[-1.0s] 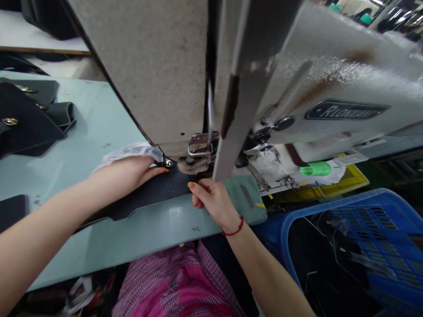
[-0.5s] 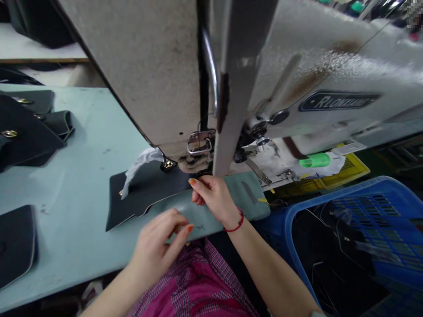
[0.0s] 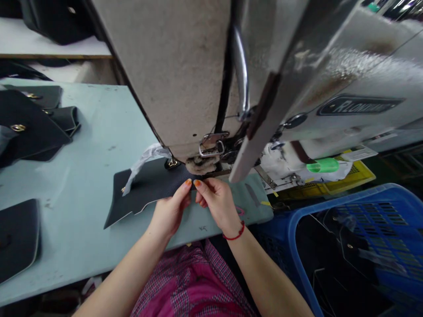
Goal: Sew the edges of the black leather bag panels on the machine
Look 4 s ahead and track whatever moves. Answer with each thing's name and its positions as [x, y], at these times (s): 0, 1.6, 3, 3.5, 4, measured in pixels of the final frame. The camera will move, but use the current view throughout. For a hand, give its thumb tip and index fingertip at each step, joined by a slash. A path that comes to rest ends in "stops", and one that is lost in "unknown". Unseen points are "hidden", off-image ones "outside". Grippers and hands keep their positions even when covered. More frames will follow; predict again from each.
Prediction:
black leather bag panel with plastic-wrapped handle: [149, 187] [144, 186] [158, 225] [194, 230] [192, 228]
right hand: [196, 181]/[199, 198] [193, 219]/[190, 226] [186, 185]/[193, 204] [195, 183]/[205, 199] [205, 221]/[205, 228]

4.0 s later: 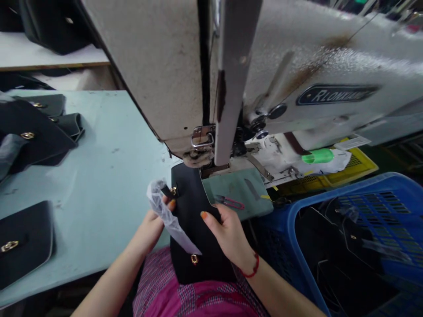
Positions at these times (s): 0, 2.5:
black leather bag panel with plastic-wrapped handle: [193, 220] [186, 206]
right hand: [205, 213]/[205, 220] [194, 173]/[202, 189]

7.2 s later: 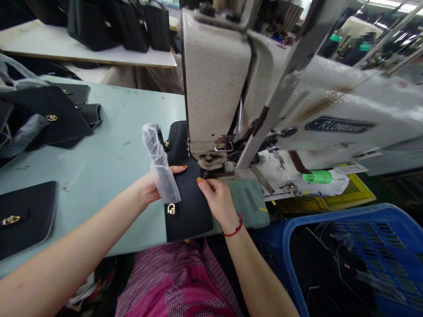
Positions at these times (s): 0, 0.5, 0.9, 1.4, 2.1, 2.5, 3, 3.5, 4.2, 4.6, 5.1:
black leather bag panel with plastic-wrapped handle: [186, 185] [186, 183] [187, 182] [188, 180] [192, 186] [192, 185] [195, 186] [189, 177] [185, 172] [187, 177] [186, 180]
left hand: [184, 172]/[192, 171] [185, 168]/[192, 168] [182, 167]/[191, 167] [186, 173]/[192, 170] [195, 184]/[195, 180] [195, 183]/[195, 176] [195, 178]/[196, 175] [191, 175]/[192, 169] [188, 152]/[187, 151] [162, 204]/[179, 189] [194, 195]/[190, 193]
right hand: [199, 180]/[208, 196] [198, 176]/[209, 193] [198, 174]/[210, 192] [205, 179]/[208, 193] [213, 176]/[225, 188] [214, 175]/[219, 185] [215, 174]/[213, 180] [211, 176]/[211, 184] [203, 187]/[199, 198] [205, 198]/[193, 197] [205, 202]/[199, 210]

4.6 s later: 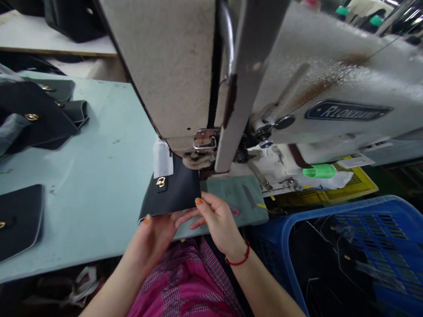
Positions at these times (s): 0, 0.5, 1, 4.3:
black leather bag panel with plastic-wrapped handle: [177, 176] [176, 180] [176, 178] [148, 193]
left hand: [148, 207]/[170, 189] [186, 195]/[183, 193] [188, 200]/[187, 211] [192, 205]/[192, 196]
right hand: [196, 199]/[184, 198] [197, 204]/[191, 211] [196, 199]/[197, 215] [204, 199]/[197, 204]

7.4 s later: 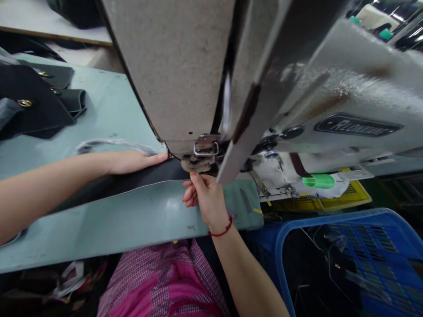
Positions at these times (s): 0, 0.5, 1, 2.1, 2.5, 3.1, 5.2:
black leather bag panel with plastic-wrapped handle: [122, 183] [113, 184] hidden [129, 219] [125, 218] [154, 242] [177, 226]
right hand: [192, 170]/[184, 186] [193, 171]/[186, 188] [192, 197]/[183, 215] [201, 198]/[193, 205] [180, 172]/[172, 191] [186, 179]/[190, 198] unknown

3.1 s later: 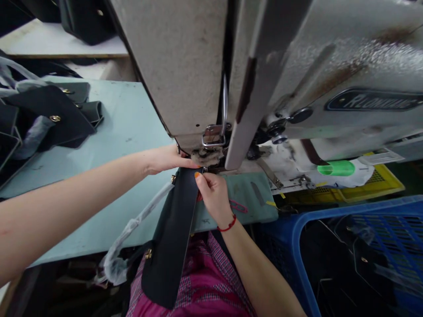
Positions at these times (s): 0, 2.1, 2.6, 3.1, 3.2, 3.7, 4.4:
black leather bag panel with plastic-wrapped handle: [173, 233] [193, 220] [187, 219] [160, 249] [164, 251] [142, 280] [140, 286]

